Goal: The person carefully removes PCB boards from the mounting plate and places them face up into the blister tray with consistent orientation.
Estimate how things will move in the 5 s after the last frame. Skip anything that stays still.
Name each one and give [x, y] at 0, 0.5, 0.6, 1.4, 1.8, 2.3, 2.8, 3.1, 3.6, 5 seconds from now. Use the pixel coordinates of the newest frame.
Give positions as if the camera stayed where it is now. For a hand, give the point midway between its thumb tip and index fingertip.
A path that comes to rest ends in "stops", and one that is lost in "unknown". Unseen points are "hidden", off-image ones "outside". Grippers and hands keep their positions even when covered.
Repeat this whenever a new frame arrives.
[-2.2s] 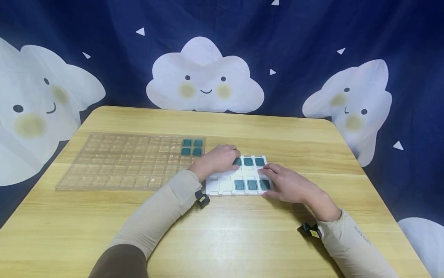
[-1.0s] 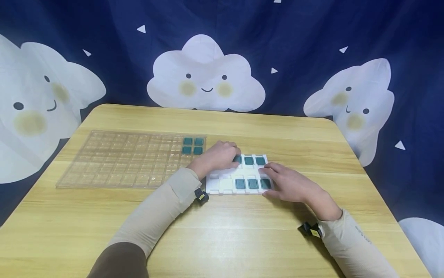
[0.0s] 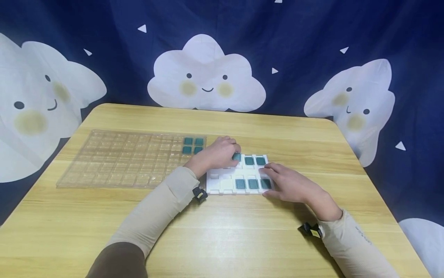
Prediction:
small green square PCB: [237, 157] [236, 156] [236, 155] [229, 156] [223, 156] [214, 157] [209, 154] [204, 154] [199, 155] [198, 158]
left hand: [238, 158] [238, 157] [237, 157] [230, 157] [225, 158] [216, 158] [210, 155] [205, 155] [201, 155] [198, 160]

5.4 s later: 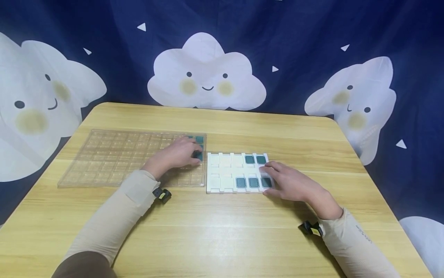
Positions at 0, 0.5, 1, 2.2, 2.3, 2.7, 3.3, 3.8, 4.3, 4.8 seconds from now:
left hand: [200, 158] [208, 157] [217, 161] [240, 176] [241, 176] [244, 179] [244, 184] stops

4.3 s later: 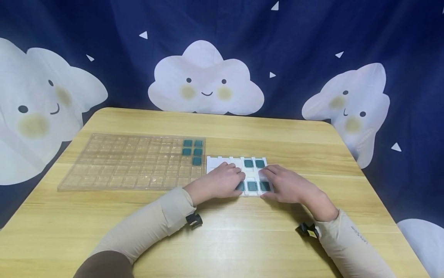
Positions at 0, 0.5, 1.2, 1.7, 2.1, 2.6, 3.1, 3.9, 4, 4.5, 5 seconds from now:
small green square PCB: [240, 186] [240, 186] [240, 185] [238, 182] [236, 178] [233, 176] [231, 174] [221, 168] [219, 167] [210, 164] [201, 163]
left hand: [240, 188] [240, 187] [240, 186] [239, 183] [237, 180] [236, 177] [233, 175] [223, 170] [221, 169] [212, 164] [204, 164]

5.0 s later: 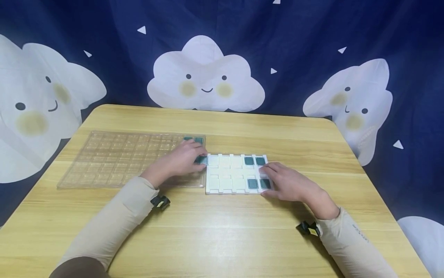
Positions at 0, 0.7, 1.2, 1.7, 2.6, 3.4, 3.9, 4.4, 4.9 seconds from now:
small green square PCB: [202, 161] [191, 159] [186, 157] stops
left hand: [205, 161] [193, 160] [188, 157] [186, 157] [193, 156] [218, 155] [236, 158] [245, 160] [249, 161]

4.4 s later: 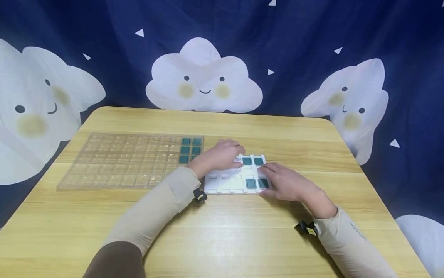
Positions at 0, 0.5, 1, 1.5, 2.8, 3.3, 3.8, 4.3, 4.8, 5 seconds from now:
small green square PCB: [247, 161] [247, 161] [248, 161] [247, 160] [243, 159] [235, 158] [224, 156] [216, 158] [208, 158] [204, 159]
left hand: [243, 160] [247, 162] [250, 162] [248, 162] [244, 161] [237, 160] [226, 157] [218, 159] [210, 158] [206, 159]

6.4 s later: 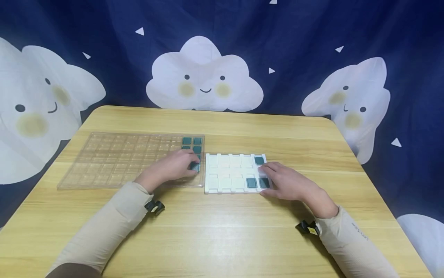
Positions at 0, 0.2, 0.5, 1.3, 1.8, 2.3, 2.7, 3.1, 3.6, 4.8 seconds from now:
left hand: [197, 169] [197, 169] [197, 168] [205, 166] [217, 166] [232, 173] [242, 177] [249, 180] [254, 183] [254, 182]

